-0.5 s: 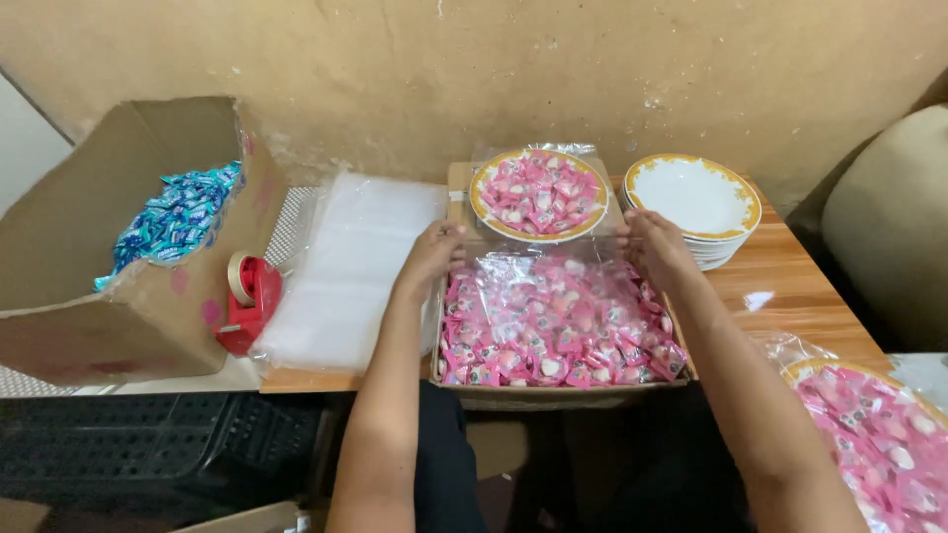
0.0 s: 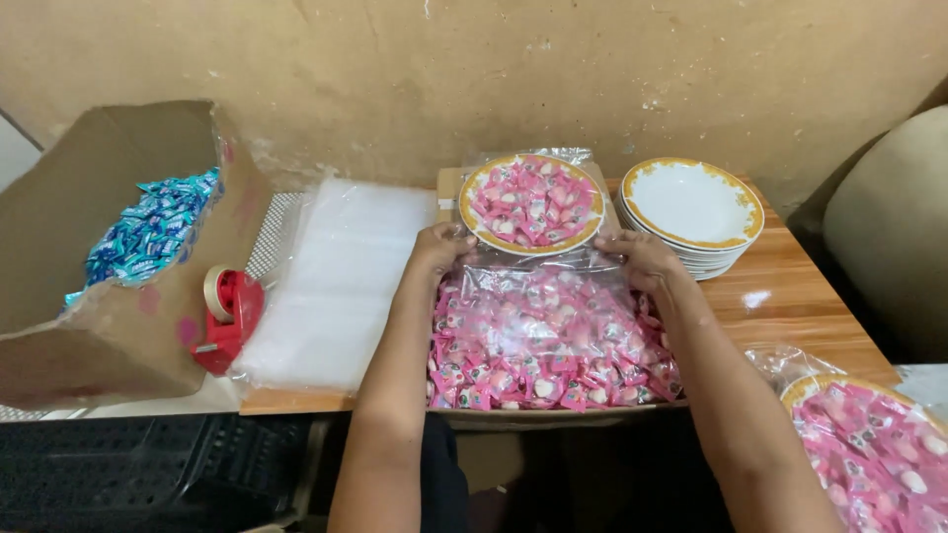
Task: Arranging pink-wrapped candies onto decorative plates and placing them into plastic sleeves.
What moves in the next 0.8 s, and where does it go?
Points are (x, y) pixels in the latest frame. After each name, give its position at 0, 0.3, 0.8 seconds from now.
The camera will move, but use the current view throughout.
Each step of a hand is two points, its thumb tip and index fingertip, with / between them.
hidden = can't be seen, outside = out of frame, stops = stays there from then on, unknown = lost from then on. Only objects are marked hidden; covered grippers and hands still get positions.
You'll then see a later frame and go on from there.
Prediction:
left hand: (477, 240)/(461, 228) (473, 210)/(466, 214) (484, 213)/(484, 210)
right hand: (595, 242)/(603, 240) (594, 218)/(598, 225) (598, 216)/(602, 219)

